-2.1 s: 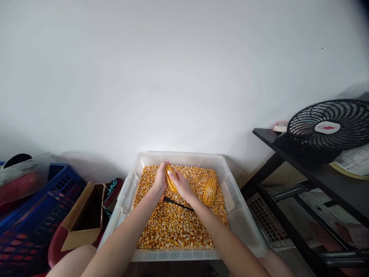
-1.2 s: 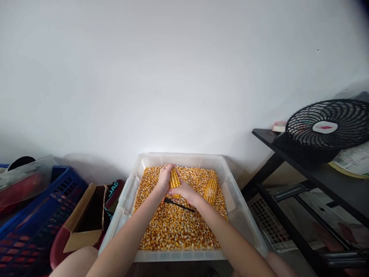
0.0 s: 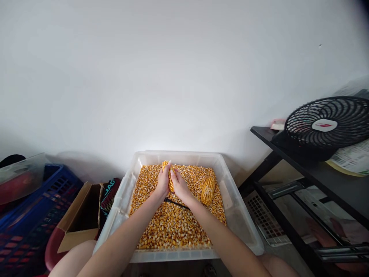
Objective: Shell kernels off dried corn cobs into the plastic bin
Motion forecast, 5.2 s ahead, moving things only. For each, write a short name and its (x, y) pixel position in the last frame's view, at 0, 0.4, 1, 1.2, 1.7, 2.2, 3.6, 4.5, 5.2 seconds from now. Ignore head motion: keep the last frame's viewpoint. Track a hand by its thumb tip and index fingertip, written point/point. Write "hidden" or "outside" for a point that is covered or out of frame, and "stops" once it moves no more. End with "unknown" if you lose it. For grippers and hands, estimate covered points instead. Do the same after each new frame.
dried yellow corn cob: (170, 178) (170, 178) (174, 183) (177, 182) (180, 182) (180, 182) (168, 175) (166, 177) (164, 176)
left hand: (171, 164)/(172, 166) (171, 163)/(173, 165) (173, 165)/(176, 164) (176, 165)/(180, 167) (178, 166)/(182, 166) (178, 165)/(181, 168) (163, 159)/(169, 164) (163, 162)/(165, 164) (160, 161)/(162, 164)
right hand: (172, 172)/(169, 169) (172, 171)/(169, 170) (176, 171)/(172, 173) (177, 167)/(176, 170) (182, 165)/(177, 168) unknown

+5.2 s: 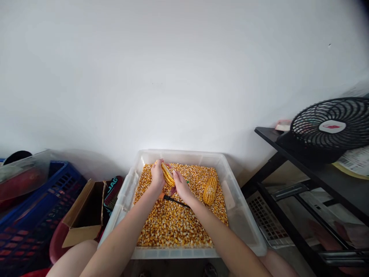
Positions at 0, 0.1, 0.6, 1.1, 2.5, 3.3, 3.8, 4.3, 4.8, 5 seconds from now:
dried yellow corn cob: (167, 175) (168, 174) (165, 173) (166, 172) (173, 177) (176, 180) (177, 182) stops
left hand: (163, 160)/(166, 162) (164, 160)/(166, 162) (160, 159)/(162, 161) (161, 157)/(163, 159) (171, 158)/(174, 162) (176, 161)/(176, 168) (176, 164)/(177, 169) stops
right hand: (173, 172)/(169, 174) (175, 171)/(170, 172) (171, 173)/(167, 173) (170, 176)/(167, 173) (178, 168)/(174, 165) (179, 169)/(175, 166) (181, 169)/(177, 169) (180, 167)/(178, 168) stops

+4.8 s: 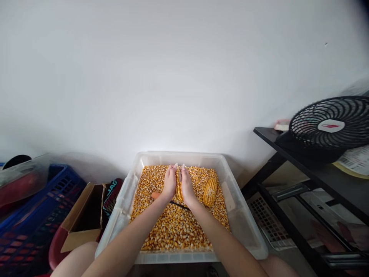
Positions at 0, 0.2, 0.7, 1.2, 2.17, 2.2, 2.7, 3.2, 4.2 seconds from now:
dried yellow corn cob: (179, 185) (179, 185) (177, 183) (171, 179) (169, 179) (168, 178) (167, 178) (164, 175) (168, 178)
left hand: (176, 167)/(178, 171) (177, 167)/(179, 172) (173, 166)/(176, 167) (171, 164)/(170, 169) (163, 163)/(163, 167) (162, 163)/(162, 166) (161, 164)/(161, 166) (158, 162)/(160, 165) unknown
right hand: (182, 168)/(177, 170) (179, 168)/(178, 169) (180, 168)/(175, 167) (175, 173)/(171, 169) (173, 174)/(169, 169) (172, 175)/(169, 169) (173, 173)/(167, 174) (169, 177)/(167, 171) (175, 175)/(172, 185)

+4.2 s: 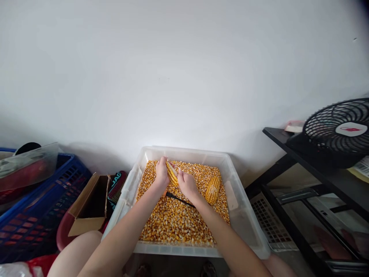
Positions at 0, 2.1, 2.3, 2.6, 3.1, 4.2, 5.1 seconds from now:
dried yellow corn cob: (172, 173) (167, 171) (167, 172) (166, 171) (168, 170) (182, 178) (183, 180)
right hand: (179, 171)/(176, 180) (175, 173)/(172, 171) (174, 172)/(171, 172) (175, 174)/(171, 170) (176, 170)/(173, 173) (186, 166)/(180, 165) (187, 166)/(180, 165)

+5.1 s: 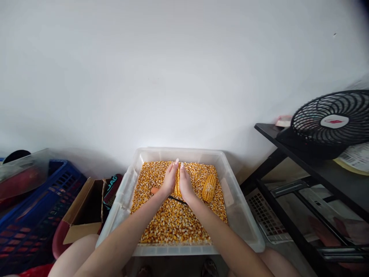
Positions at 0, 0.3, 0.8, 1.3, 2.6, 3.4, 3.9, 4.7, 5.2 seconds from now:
dried yellow corn cob: (178, 180) (178, 181) (179, 182) (177, 182) (175, 179) (174, 176) (172, 176) (170, 174) (168, 176)
left hand: (179, 163)/(180, 164) (180, 163)/(184, 165) (181, 163)/(186, 164) (178, 162)/(185, 163) (174, 162)/(178, 164) (169, 160)/(175, 161) (168, 159)/(172, 160) (168, 159)/(170, 160) (166, 164)/(167, 166)
right hand: (181, 166)/(175, 165) (181, 165)/(175, 163) (185, 163)/(176, 165) (184, 164)/(175, 165) (178, 168)/(172, 164) (176, 168)/(172, 162) (173, 169)/(170, 164) (173, 171)/(169, 166) (172, 172)/(166, 173)

